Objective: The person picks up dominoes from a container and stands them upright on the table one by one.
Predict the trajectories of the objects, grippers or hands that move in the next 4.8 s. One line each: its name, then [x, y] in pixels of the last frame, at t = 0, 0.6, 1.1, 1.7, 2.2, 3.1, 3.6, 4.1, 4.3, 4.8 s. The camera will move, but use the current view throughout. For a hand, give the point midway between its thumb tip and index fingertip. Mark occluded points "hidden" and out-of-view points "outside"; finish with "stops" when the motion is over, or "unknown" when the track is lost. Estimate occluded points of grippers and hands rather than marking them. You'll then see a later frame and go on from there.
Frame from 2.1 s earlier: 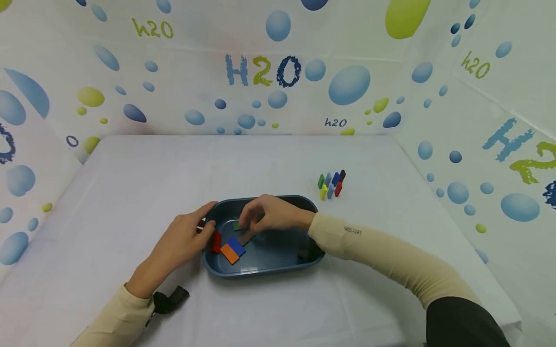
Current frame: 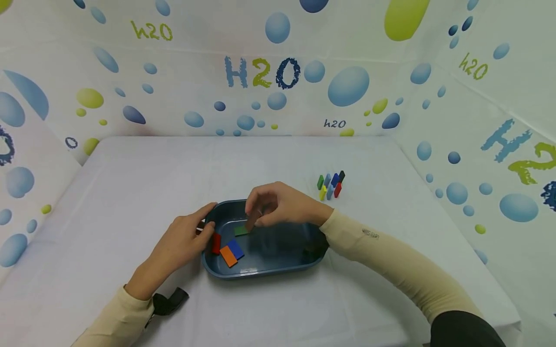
brown domino: [253, 219] [286, 191] [311, 180] [337, 175] [347, 178] [345, 186] stops
right hand: [245, 219] [278, 189] [302, 177] [328, 169] [339, 171] [338, 182] [337, 184] [338, 183] [344, 179] [315, 163]

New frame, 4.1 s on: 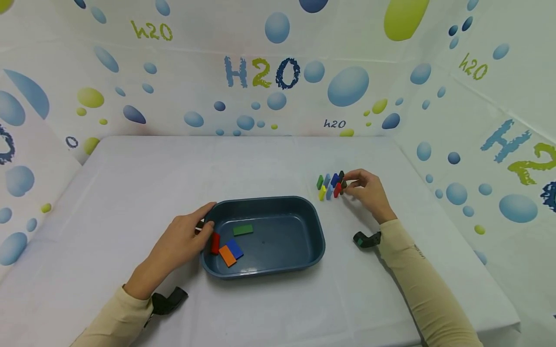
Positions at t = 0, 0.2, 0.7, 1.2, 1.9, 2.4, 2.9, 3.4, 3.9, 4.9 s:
green domino: [243, 229] [243, 229] [243, 229] [243, 229] [243, 229] [240, 236] [240, 238] [237, 237] [240, 230] [287, 197]
right hand: [338, 183] [344, 179] [314, 163] [265, 185] [229, 225] [231, 233] [231, 240] [229, 238] [234, 230] [280, 195]

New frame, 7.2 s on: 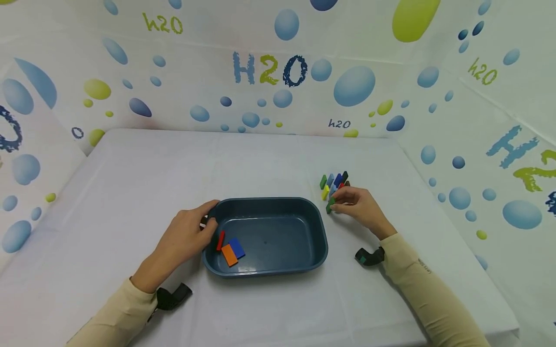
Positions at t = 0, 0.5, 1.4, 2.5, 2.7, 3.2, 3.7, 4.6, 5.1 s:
right hand: [325, 204] [322, 205] [331, 193] [234, 205] [229, 215] [225, 231] [227, 236] [231, 246] [232, 250]

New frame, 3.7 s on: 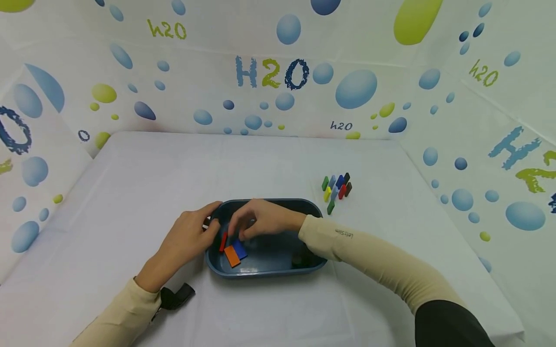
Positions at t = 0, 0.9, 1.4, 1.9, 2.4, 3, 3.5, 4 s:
blue domino: [240, 250] [243, 253] [241, 254] [239, 253] [236, 248] [235, 240] [235, 232] [262, 202]
right hand: [230, 237] [234, 247] [234, 250] [235, 248] [230, 245] [225, 238] [227, 232] [252, 199]

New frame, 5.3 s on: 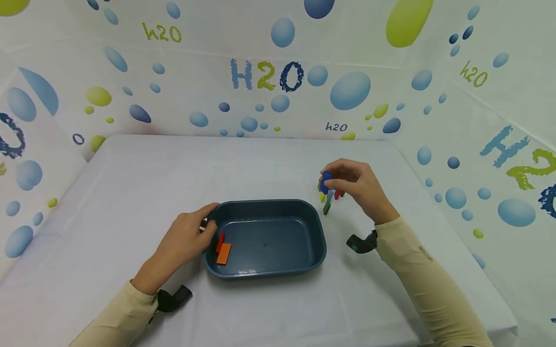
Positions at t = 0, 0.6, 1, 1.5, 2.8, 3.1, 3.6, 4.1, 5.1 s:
blue domino: [325, 182] [334, 190] [335, 195] [335, 199] [333, 203] stops
right hand: [318, 178] [326, 186] [328, 191] [328, 197] [333, 200] [337, 194] [301, 176] [244, 186] [215, 232]

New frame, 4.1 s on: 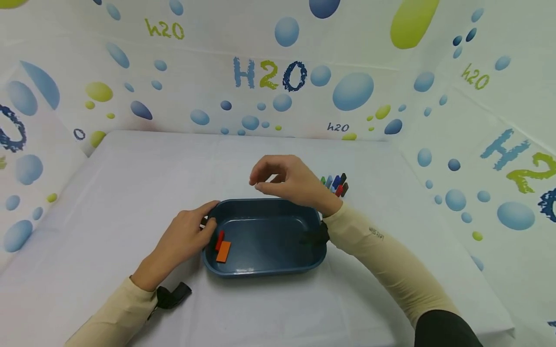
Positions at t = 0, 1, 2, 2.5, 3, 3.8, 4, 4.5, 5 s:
red domino: [220, 241] [220, 241] [222, 239] [224, 235] [229, 229] [249, 206] [261, 203] [291, 188] [316, 181]
right hand: [247, 185] [217, 230] [218, 238] [217, 235] [221, 230] [240, 212] [251, 204] [279, 186] [309, 179]

